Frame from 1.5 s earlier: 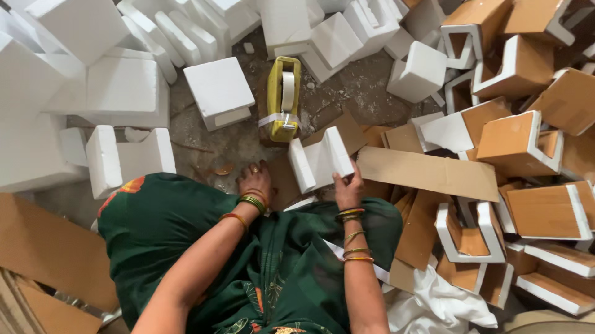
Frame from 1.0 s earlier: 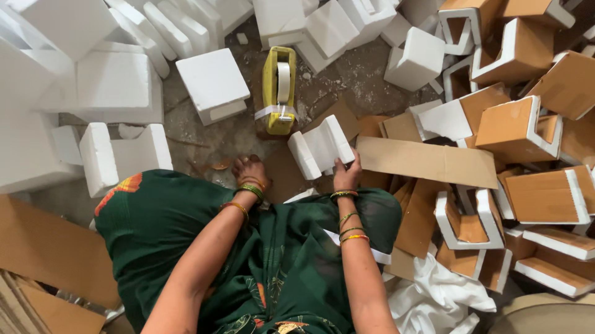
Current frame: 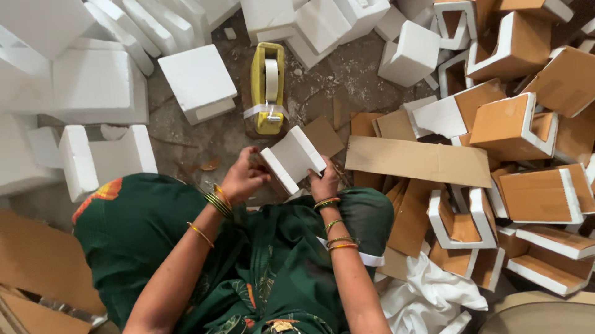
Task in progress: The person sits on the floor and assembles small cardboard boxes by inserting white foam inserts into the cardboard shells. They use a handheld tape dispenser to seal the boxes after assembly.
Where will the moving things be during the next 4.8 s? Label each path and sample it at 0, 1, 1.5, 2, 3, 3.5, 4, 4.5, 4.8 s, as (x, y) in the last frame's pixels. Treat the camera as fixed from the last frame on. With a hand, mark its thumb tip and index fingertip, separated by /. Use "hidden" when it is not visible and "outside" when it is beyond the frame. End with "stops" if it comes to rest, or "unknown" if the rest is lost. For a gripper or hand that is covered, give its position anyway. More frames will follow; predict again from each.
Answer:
white U-shaped foam insert: (293, 160) (293, 178) (267, 149) (266, 152) (266, 154) (264, 155) (264, 153) (259, 147) (245, 144)
folded outer cardboard strip: (299, 162) (307, 160) (276, 156) (276, 188) (272, 191) (272, 192) (272, 193) (269, 198) (268, 201)
brown cardboard liner strip: (395, 128) (395, 128) (395, 128) (395, 128) (429, 193) (395, 189) (266, 169) (277, 139) (277, 151)
long flat cardboard strip: (417, 161) (417, 161) (417, 161) (417, 161) (412, 122) (344, 73) stops
left hand: (267, 176)/(260, 149) (281, 196)/(281, 196) (282, 177)/(270, 167) (273, 169)/(269, 166) (272, 185)/(278, 168) (266, 183)/(276, 168) (272, 184)/(268, 169) (263, 180)/(269, 169) (252, 174)/(263, 154)
right hand: (309, 170)/(319, 157) (314, 144)/(317, 139) (270, 137)/(281, 127) (374, 151)/(377, 144) (452, 218)/(460, 204) (384, 224)/(397, 221) (309, 207)/(291, 180) (270, 182)/(276, 148) (272, 173)/(268, 154)

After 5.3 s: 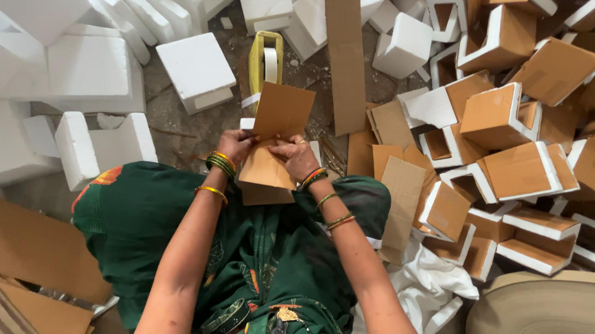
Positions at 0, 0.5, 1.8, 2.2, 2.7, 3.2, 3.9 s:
white U-shaped foam insert: (248, 127) (248, 127) (273, 143) stops
folded outer cardboard strip: (267, 194) (267, 194) (272, 187) (274, 188) (274, 183) (276, 190) (269, 195)
left hand: (258, 137)/(257, 135) (257, 134)/(258, 130) (255, 144)/(245, 143) (258, 139)/(236, 128) (250, 135)/(244, 132) (253, 139)/(239, 110) (257, 143)/(241, 121)
right hand: (282, 153)/(270, 146) (288, 149)/(279, 143) (282, 140)/(290, 135) (276, 141)/(281, 129) (287, 129)/(295, 126) (297, 145)/(297, 143) (274, 174)/(271, 168)

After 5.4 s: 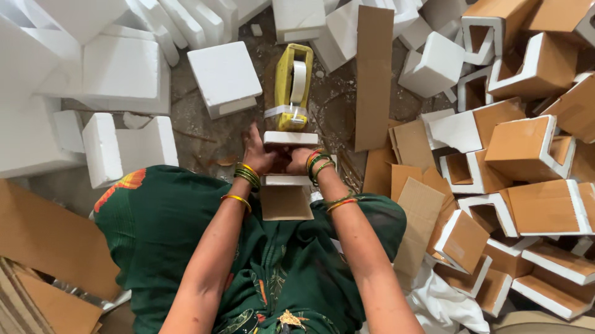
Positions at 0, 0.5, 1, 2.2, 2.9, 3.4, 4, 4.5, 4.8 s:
white U-shaped foam insert: (289, 158) (290, 154) (284, 157) (285, 156) (292, 162) (293, 161) (289, 163) (289, 166) (289, 171)
left hand: (280, 151)/(253, 117) (280, 133)/(266, 114) (274, 136)/(269, 117) (278, 134)/(276, 127) (282, 140)/(282, 132) (277, 136)/(278, 131) (277, 148)/(277, 131) (278, 152)/(283, 133) (279, 159)/(280, 140)
right hand: (286, 172)/(289, 160) (292, 156)/(298, 152) (301, 149)/(311, 131) (308, 139)/(306, 134) (304, 103)/(305, 107) (286, 155)/(284, 156) (296, 139)/(299, 140) (286, 135)/(299, 133) (310, 129)/(310, 125)

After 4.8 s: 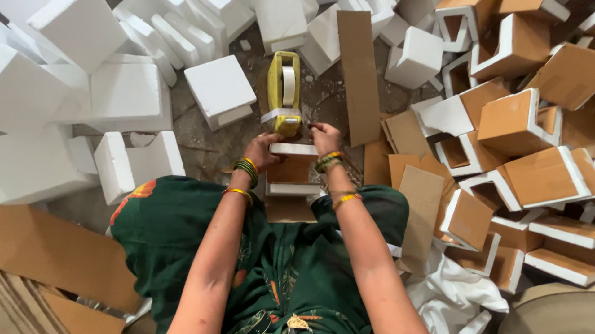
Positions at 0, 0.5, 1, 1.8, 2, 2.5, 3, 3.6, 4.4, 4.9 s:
white U-shaped foam insert: (293, 169) (284, 164) (281, 163) (284, 166) (284, 165) (282, 166) (281, 164) (284, 168) (281, 177) (283, 183)
folded outer cardboard strip: (290, 209) (284, 205) (284, 205) (286, 208) (285, 207) (283, 207) (282, 206) (311, 176) (294, 149) hidden
brown cardboard liner strip: (292, 170) (281, 164) (289, 163) (291, 167) (292, 165) (289, 166) (290, 165) (284, 171) (280, 179) (281, 184)
left hand: (283, 158)/(283, 140) (254, 158)/(253, 130) (282, 148)/(288, 134) (293, 158)/(284, 138) (292, 153)/(284, 134) (293, 155)/(283, 137) (292, 147)/(287, 139) (272, 162)/(254, 142) (283, 147)/(279, 139) (288, 161)/(283, 152)
right hand: (311, 128)/(310, 125) (296, 154)/(298, 139) (300, 109)/(301, 107) (294, 156)/(294, 155) (303, 154)/(306, 150) (292, 137)/(290, 138) (301, 178)/(302, 171) (294, 176)/(321, 156) (281, 164)/(303, 138) (290, 172)/(289, 162)

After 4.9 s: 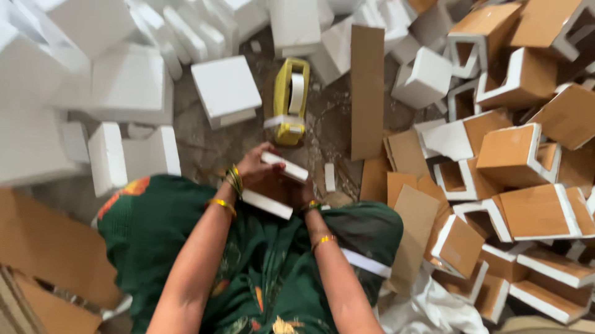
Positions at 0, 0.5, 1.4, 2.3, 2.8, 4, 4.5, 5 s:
white U-shaped foam insert: (276, 185) (276, 183) (277, 177) (289, 175) (285, 172) (290, 174) (290, 181) (285, 180)
brown cardboard liner strip: (274, 186) (274, 184) (273, 178) (287, 174) (283, 172) (284, 174) (289, 181) (284, 180)
left hand: (283, 163)/(278, 153) (282, 161)/(276, 152) (270, 160)/(269, 154) (266, 157)/(276, 142) (273, 157)/(275, 142) (278, 163)/(276, 145) (283, 169)/(283, 147) (279, 169)/(277, 150)
right hand: (285, 175)/(283, 164) (280, 174)/(292, 156) (279, 172)/(287, 166) (313, 156)/(307, 142) (290, 152)/(288, 150) (290, 139)/(294, 143) (283, 150)/(290, 143) (305, 145)/(310, 148)

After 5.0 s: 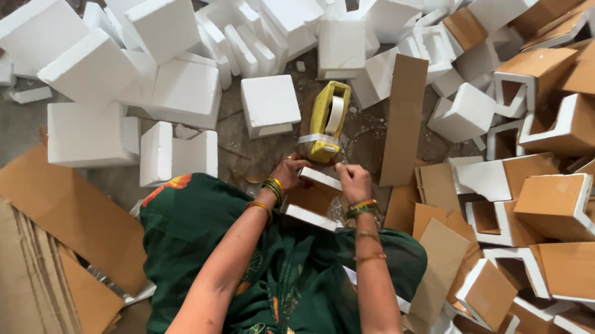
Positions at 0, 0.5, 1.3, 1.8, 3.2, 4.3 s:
left hand: (309, 187)/(310, 167) (318, 187)/(316, 159) (319, 178)/(327, 165) (316, 178)/(321, 166) (314, 179)/(311, 164) (317, 182)/(316, 162)
right hand: (339, 167)/(342, 170) (337, 186)/(333, 170) (337, 143)/(337, 141) (327, 204)/(325, 200) (341, 173)/(338, 173) (319, 187)/(323, 171)

